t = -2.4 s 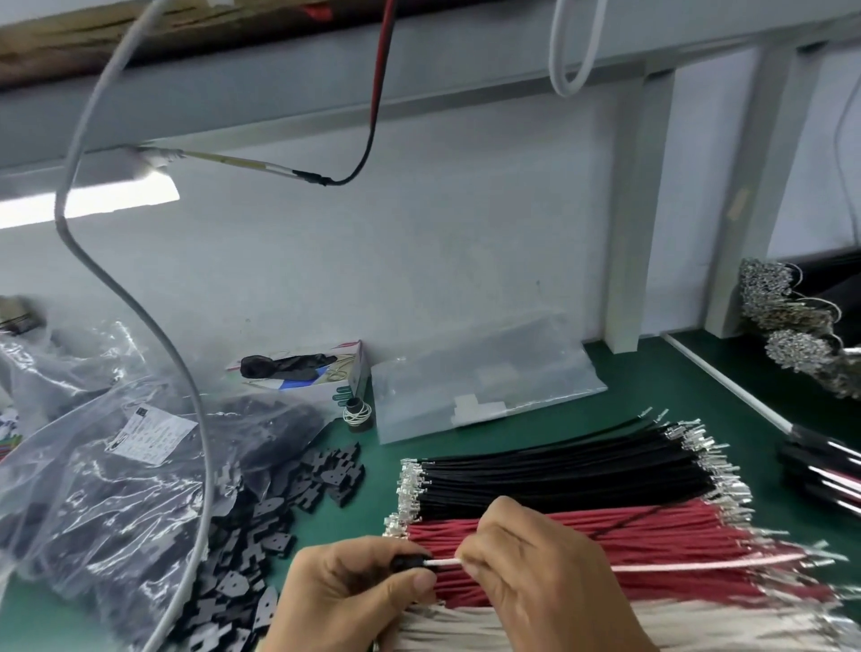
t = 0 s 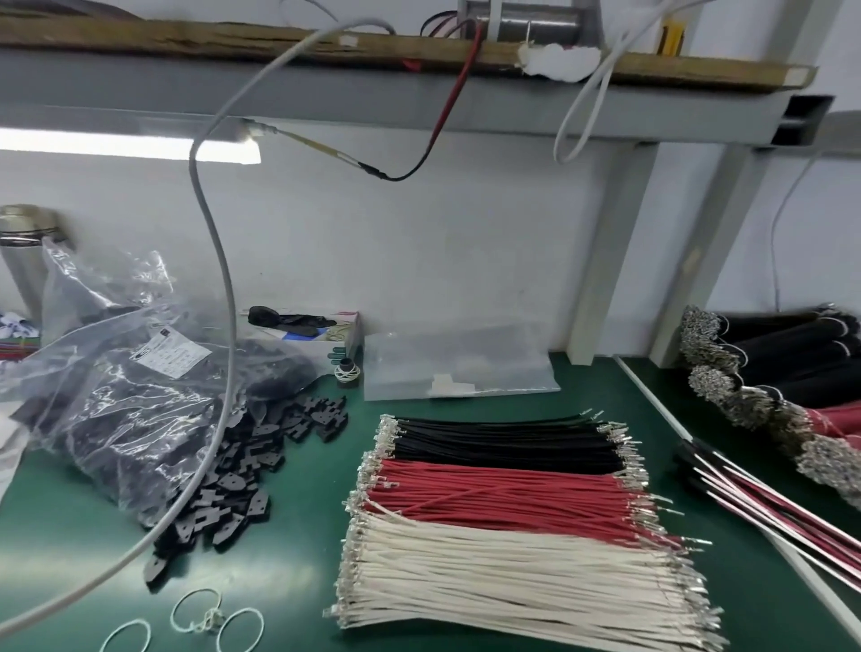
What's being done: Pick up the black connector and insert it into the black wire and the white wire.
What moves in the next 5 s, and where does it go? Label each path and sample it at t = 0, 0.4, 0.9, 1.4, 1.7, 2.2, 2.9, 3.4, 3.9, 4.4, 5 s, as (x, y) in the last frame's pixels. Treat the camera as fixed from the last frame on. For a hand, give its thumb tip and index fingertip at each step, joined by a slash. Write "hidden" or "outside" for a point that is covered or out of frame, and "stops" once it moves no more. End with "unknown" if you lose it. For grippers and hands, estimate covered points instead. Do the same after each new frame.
black connector: hidden hidden hidden hidden hidden hidden (329, 408) (333, 458) (355, 443) (379, 446) (394, 461)
black wire: hidden hidden hidden hidden hidden hidden hidden hidden (557, 415) (543, 433) (584, 479)

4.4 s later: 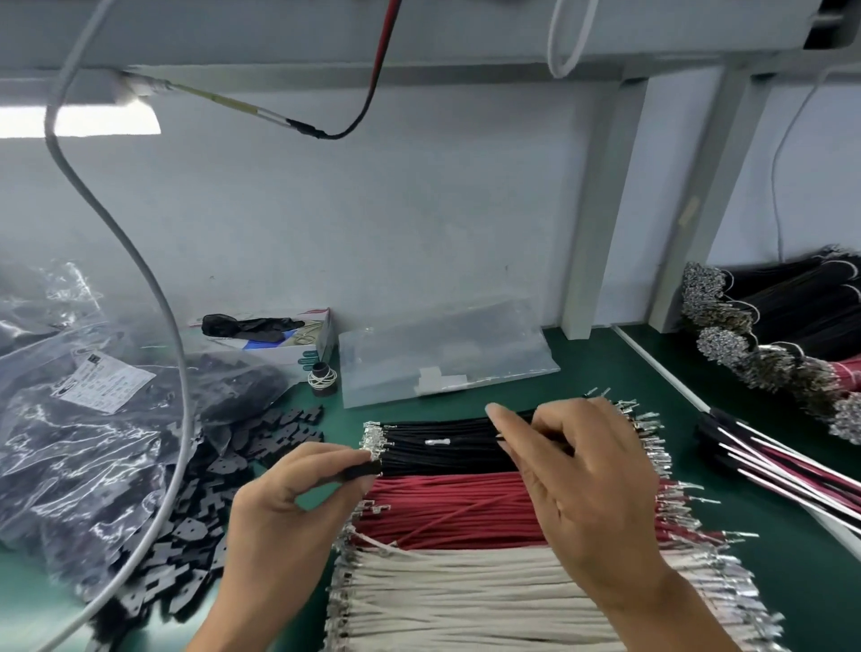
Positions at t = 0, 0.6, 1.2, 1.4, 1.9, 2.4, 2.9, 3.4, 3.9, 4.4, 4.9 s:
black connector: (359, 470) (378, 486) (384, 499) (390, 496) (386, 499) (389, 500) (391, 498) (401, 500) (357, 466) (378, 472) (380, 472)
black wire: (554, 436) (608, 483) (595, 492) (592, 491) (590, 514) (593, 512) (584, 513) (586, 506) (575, 491) hidden hidden
red wire: hidden hidden hidden hidden hidden hidden hidden hidden (415, 521) (581, 487) (584, 487)
left hand: (369, 487)/(370, 458) (393, 503)/(389, 476) (398, 517)/(398, 488) (400, 516)/(396, 484) (396, 513)/(399, 486) (399, 514)/(400, 485) (405, 515)/(407, 488) (417, 511)/(410, 485) (365, 478)/(364, 456) (368, 480)/(371, 463) (374, 477)/(380, 469)
right hand: (521, 420)/(509, 396) (461, 479)/(457, 463) (455, 483)/(441, 479) (456, 485)/(440, 480) (449, 490)/(435, 489) (450, 487)/(436, 489) (434, 492)/(431, 497) (433, 479)/(437, 488) (441, 511)/(437, 518) (451, 473)/(433, 457) (452, 466)/(441, 457)

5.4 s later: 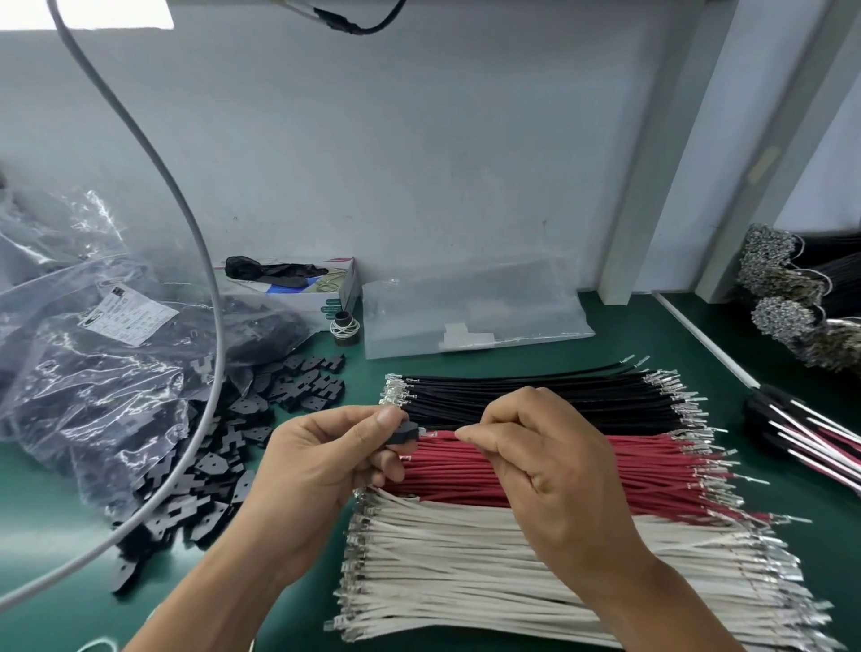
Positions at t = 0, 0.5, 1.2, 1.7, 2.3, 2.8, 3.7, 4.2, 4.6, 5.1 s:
black connector: (402, 433) (412, 448) (389, 424) (382, 421) (393, 430) (406, 448) (409, 290) (760, 390) hidden hidden
red wire: (619, 460) (618, 469) (569, 441) (580, 443) hidden hidden (480, 324) hidden hidden hidden
white wire: hidden hidden (457, 512) (625, 504) (634, 487) (620, 490) (549, 352) outside hidden hidden
left hand: (395, 419)/(403, 422) (426, 462)/(425, 439) (403, 440)/(400, 415) (394, 440)/(391, 408) (404, 454)/(402, 421) (419, 474)/(419, 440) (343, 397)/(336, 361) (272, 480)/(315, 432) (293, 454)/(313, 412) (325, 441)/(344, 417)
right hand: (484, 433)/(467, 423) (463, 448)/(457, 443) (426, 521)/(436, 514) (452, 465)/(436, 463) (465, 439)/(465, 444) (451, 447)/(453, 454) (576, 352)/(562, 331) outside (580, 383)/(565, 369) (457, 386)/(456, 389)

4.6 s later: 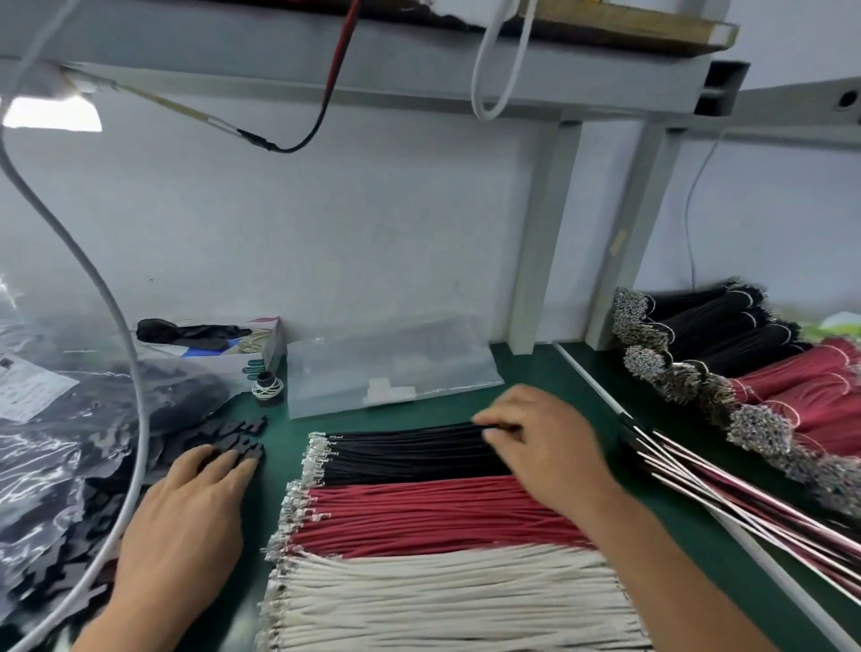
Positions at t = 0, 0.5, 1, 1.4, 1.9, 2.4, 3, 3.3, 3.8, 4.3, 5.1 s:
black connector: hidden hidden hidden (246, 469) (264, 498) (291, 504) (294, 491) (309, 496) (319, 506) (327, 511) (291, 468)
black wire: hidden (494, 426) (510, 412) (520, 455) (522, 479) (519, 487) (527, 481) (516, 484) (513, 488) (504, 491) (460, 436)
left hand: (206, 527)/(230, 478) (243, 508)/(264, 481) (238, 522)/(258, 500) (271, 482)/(257, 464) (293, 489)/(273, 476) (242, 503)/(277, 479) (309, 517)/(310, 479) (328, 514)/(326, 483) (335, 522)/(339, 497) (348, 527)/(350, 504) (308, 482)/(301, 451)
right hand: (484, 430)/(471, 418) (378, 440)/(378, 442) (422, 396)/(391, 380) (435, 469)/(415, 452) (403, 477)/(395, 476) (396, 484)/(387, 484) (404, 477)/(394, 466) (390, 484)/(382, 479) (380, 490)/(374, 492) (366, 496)/(368, 501) (379, 499)/(371, 502)

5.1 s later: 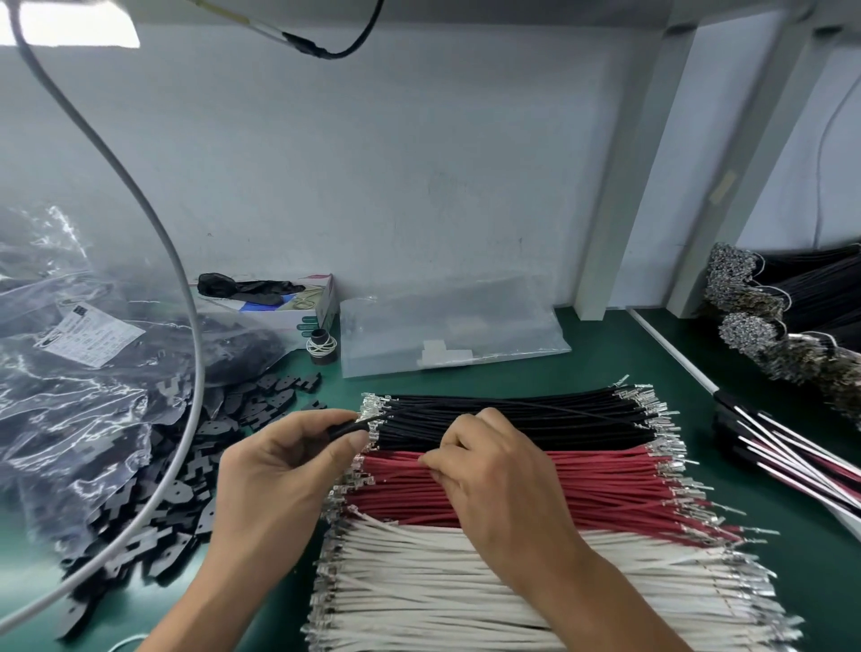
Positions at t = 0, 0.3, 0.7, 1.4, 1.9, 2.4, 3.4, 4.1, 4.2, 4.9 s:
black connector: (346, 429) (329, 425) (338, 420) (363, 437) (375, 456) (374, 452) (353, 444) stops
red wire: hidden hidden (594, 452) (589, 458) (600, 452) (585, 457) (525, 444) (593, 454) (593, 454) hidden
left hand: (363, 444)/(356, 412) (348, 436)/(342, 410) (337, 428)/(334, 401) (349, 437)/(358, 426) (367, 460)/(365, 446) (389, 483)/(379, 429) (367, 464)/(363, 436) (358, 467)/(359, 439) (359, 469)/(360, 440) (365, 476)/(359, 446)
right hand: (436, 467)/(428, 469) (428, 481)/(419, 460) (467, 443)/(446, 426) (442, 438)/(432, 430) (462, 454)/(436, 450) (434, 451)/(432, 456) (405, 521)/(409, 527) (449, 448)/(438, 452) stops

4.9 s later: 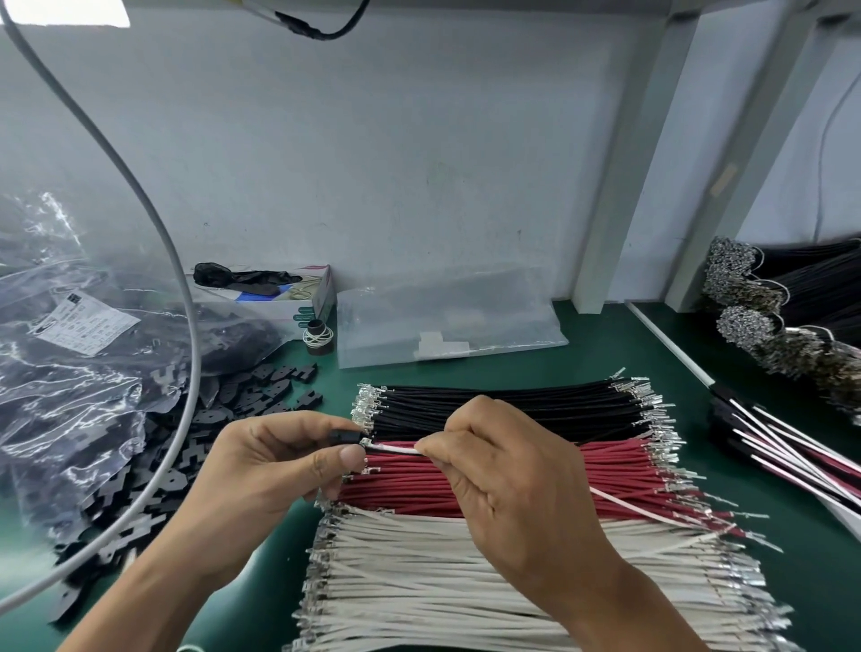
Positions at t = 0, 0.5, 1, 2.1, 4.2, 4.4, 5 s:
black connector: (347, 438) (360, 461) (359, 458) (362, 468) hidden hidden hidden
black wire: hidden (598, 445) (592, 445) (558, 468) hidden hidden hidden
white wire: (599, 493) (572, 505) (566, 502) (559, 505) hidden hidden hidden
left hand: (358, 463)/(353, 434) (368, 493)/(372, 460) (375, 484)/(373, 453) (383, 487)/(392, 468) unknown
right hand: (441, 443)/(428, 439) (421, 442)/(410, 444) (409, 448)/(409, 459) (401, 452)/(408, 466) unknown

